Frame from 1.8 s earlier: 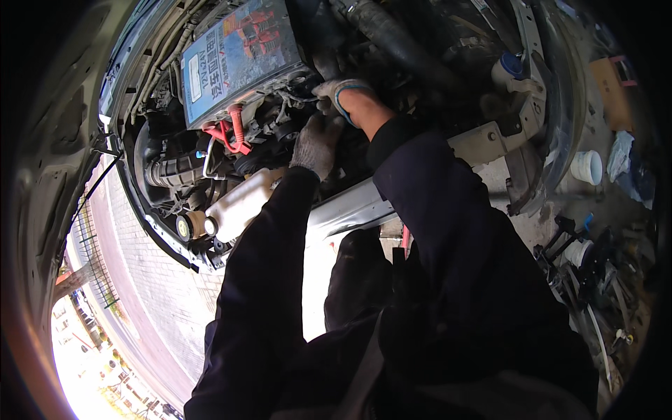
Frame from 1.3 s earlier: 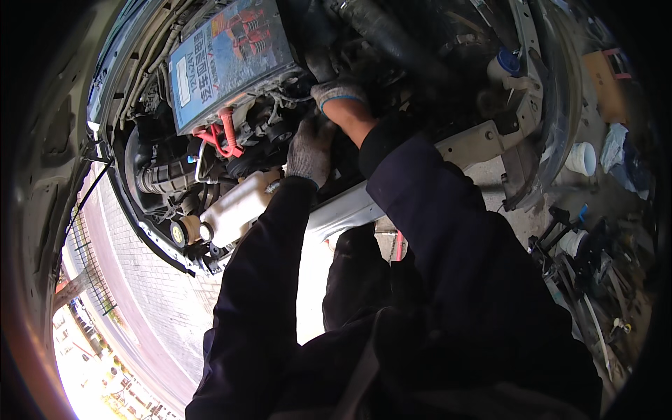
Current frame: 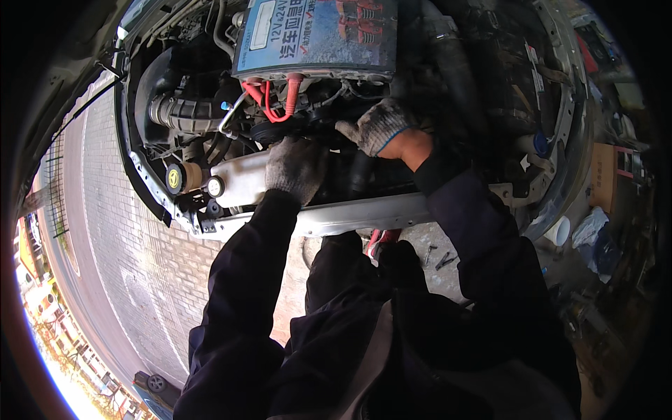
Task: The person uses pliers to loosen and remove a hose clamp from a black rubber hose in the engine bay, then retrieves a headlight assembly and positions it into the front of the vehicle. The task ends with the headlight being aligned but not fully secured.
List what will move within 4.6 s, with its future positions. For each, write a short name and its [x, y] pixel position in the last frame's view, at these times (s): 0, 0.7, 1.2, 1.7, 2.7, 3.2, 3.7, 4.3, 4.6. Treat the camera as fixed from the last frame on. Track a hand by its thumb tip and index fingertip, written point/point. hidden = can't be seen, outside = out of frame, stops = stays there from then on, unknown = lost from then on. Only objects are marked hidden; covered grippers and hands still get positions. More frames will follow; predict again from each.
green-handled locking pliers: hidden hidden hidden hidden [405, 196] [429, 280] [431, 232] [352, 183] [359, 181]
black rubber radiator hose: [363, 160] [388, 112] [357, 108] [326, 98] [312, 90] [305, 86] [395, 118] [398, 112] [398, 112]
left hand: [322, 152]/[316, 154] [371, 170]/[355, 137] [352, 155]/[330, 131] [325, 136]/[311, 114] [331, 88]/[317, 89] [299, 122]/[292, 113] [354, 205]/[354, 182] [333, 220]/[337, 205] [353, 225]/[345, 207]
right hand: [354, 133]/[358, 132] [513, 168]/[513, 159] [537, 179]/[545, 170] [451, 287]/[450, 282] [398, 204]/[396, 204] [422, 303]/[419, 290] [436, 268]/[427, 276] [368, 230]/[359, 223] [382, 222]/[372, 220]

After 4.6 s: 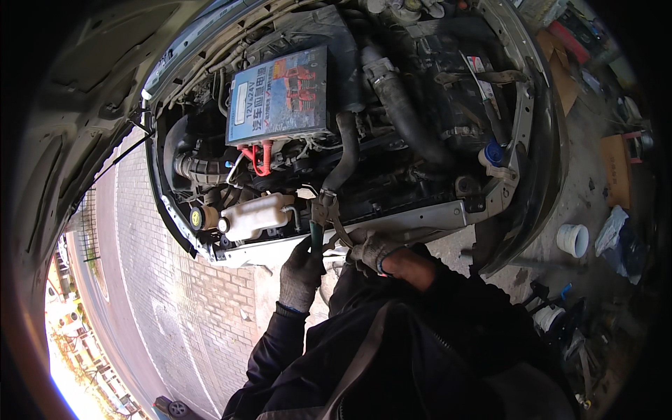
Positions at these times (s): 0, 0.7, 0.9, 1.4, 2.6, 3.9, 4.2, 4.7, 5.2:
left hand: [316, 251]/[314, 238] [323, 272]/[324, 281] [313, 273]/[320, 277] [308, 269]/[325, 275] [317, 267]/[311, 260] [314, 279]/[299, 265] [313, 281]/[300, 268] [307, 280]/[295, 268] [309, 279]/[294, 265]
right hand: [347, 249]/[341, 248] [346, 241]/[349, 242] [341, 235]/[345, 237] [342, 232]/[347, 229] [348, 236]/[355, 236] [338, 245]/[344, 253] [337, 244]/[343, 256] stops

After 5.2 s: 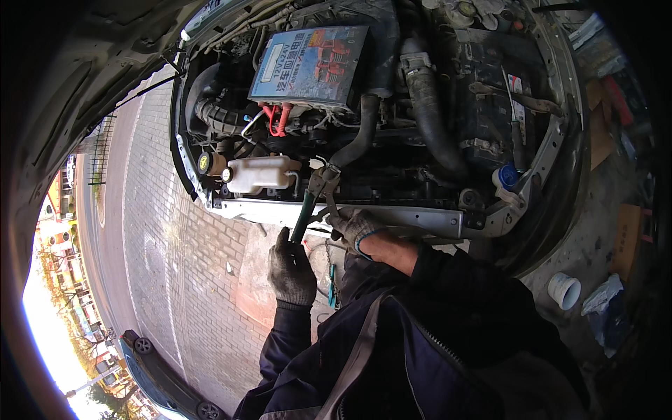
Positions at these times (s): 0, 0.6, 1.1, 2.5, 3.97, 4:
green-handled locking pliers: [318, 191] [323, 192] [327, 187] [349, 169] [359, 166] [358, 166]
left hand: [293, 246]/[281, 229] [307, 244]/[300, 228] [329, 238]/[329, 214] [390, 208]/[383, 163] [411, 209]/[411, 191] [411, 207]/[412, 188]
right hand: [328, 216]/[333, 232] [336, 218]/[337, 215] [353, 211]/[354, 207] [375, 158]/[367, 164] [357, 175]/[363, 181] [356, 176]/[363, 181]

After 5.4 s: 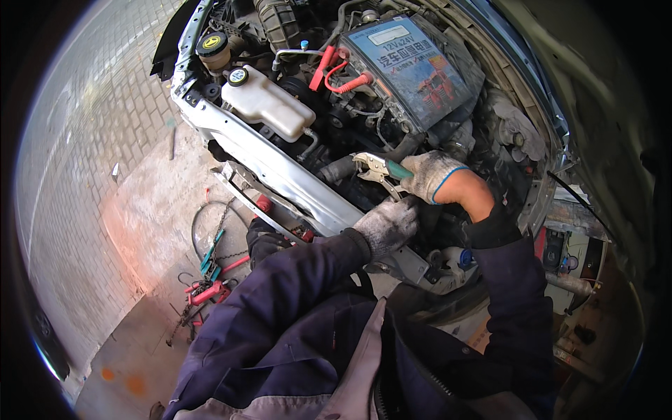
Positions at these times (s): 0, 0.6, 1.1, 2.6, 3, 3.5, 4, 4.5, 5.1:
green-handled locking pliers: [386, 172] [386, 173] [387, 172] [383, 184] [384, 184] [385, 192] [377, 189] [381, 196] [372, 200]
left hand: [403, 236]/[406, 226] [408, 234]/[412, 221] [377, 213]/[367, 190] [371, 212]/[361, 197] [368, 202]/[365, 181] [404, 268]/[423, 259] [397, 240]/[410, 221] [356, 165]/[354, 161] [361, 162]/[362, 162]
right hand: [405, 182]/[407, 176] [400, 186]/[405, 178] [400, 184]/[405, 175] [387, 196]/[381, 197] [386, 213]/[385, 210] [383, 219]/[375, 209] [381, 218]/[378, 211] [379, 221]/[380, 220] [363, 225]/[373, 225]

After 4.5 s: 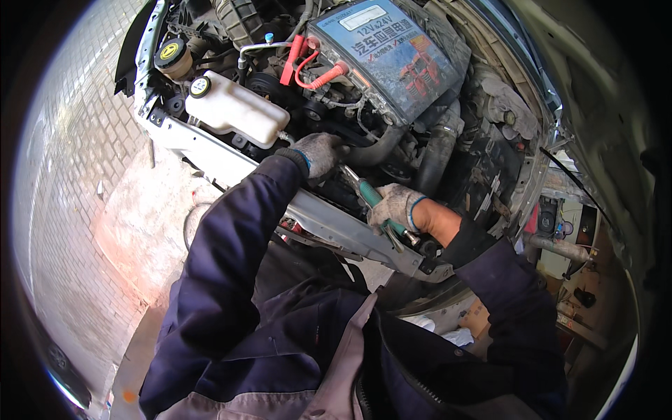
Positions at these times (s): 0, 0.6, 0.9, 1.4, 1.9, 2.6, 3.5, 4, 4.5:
green-handled locking pliers: [368, 193] [359, 198] [357, 200] [371, 224] [338, 210] [316, 191] [311, 181] [326, 179] [326, 180]
left hand: [338, 160]/[336, 155] [344, 157]/[345, 156] [345, 158]/[340, 158] [340, 153]/[341, 142] [316, 254]/[320, 224] [272, 190]/[285, 178] [266, 169]/[287, 170] [298, 154]/[312, 159] [289, 243]/[292, 229]
right hand: [368, 220]/[369, 217] [352, 226]/[362, 222] [353, 230]/[363, 215] [359, 241]/[359, 235] [327, 218]/[319, 220] [320, 198]/[299, 198] [307, 189]/[288, 191] [326, 186]/[302, 185] [324, 187]/[301, 183]

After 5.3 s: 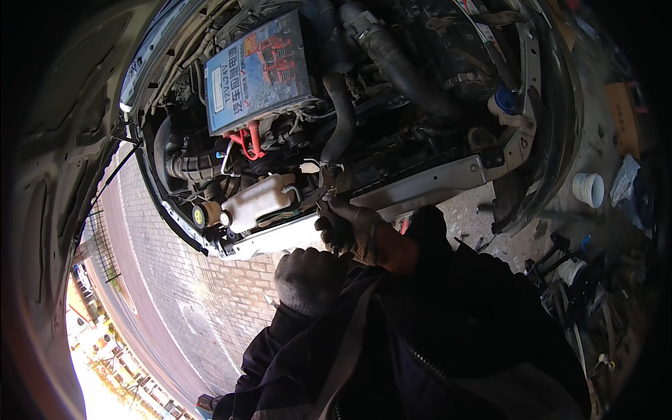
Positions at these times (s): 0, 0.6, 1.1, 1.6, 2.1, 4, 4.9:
green-handled locking pliers: [323, 194] [322, 192] [324, 188] [325, 187] [326, 186] [316, 190] [325, 147]
black rubber radiator hose: [345, 126] [345, 126] [345, 126] [345, 126] [345, 126] [345, 126] [350, 111]
left hand: [344, 262]/[327, 263] [259, 197]/[271, 184] [267, 195]/[285, 186] [263, 196]/[282, 188] [266, 196]/[283, 186] [317, 212]/[286, 184] [350, 169]/[346, 156]
right hand: [332, 198]/[320, 212] [330, 195]/[317, 207] [337, 191]/[328, 203] [336, 192]/[326, 204] [336, 189]/[327, 203] [301, 200]/[298, 197] [299, 167]/[312, 156]

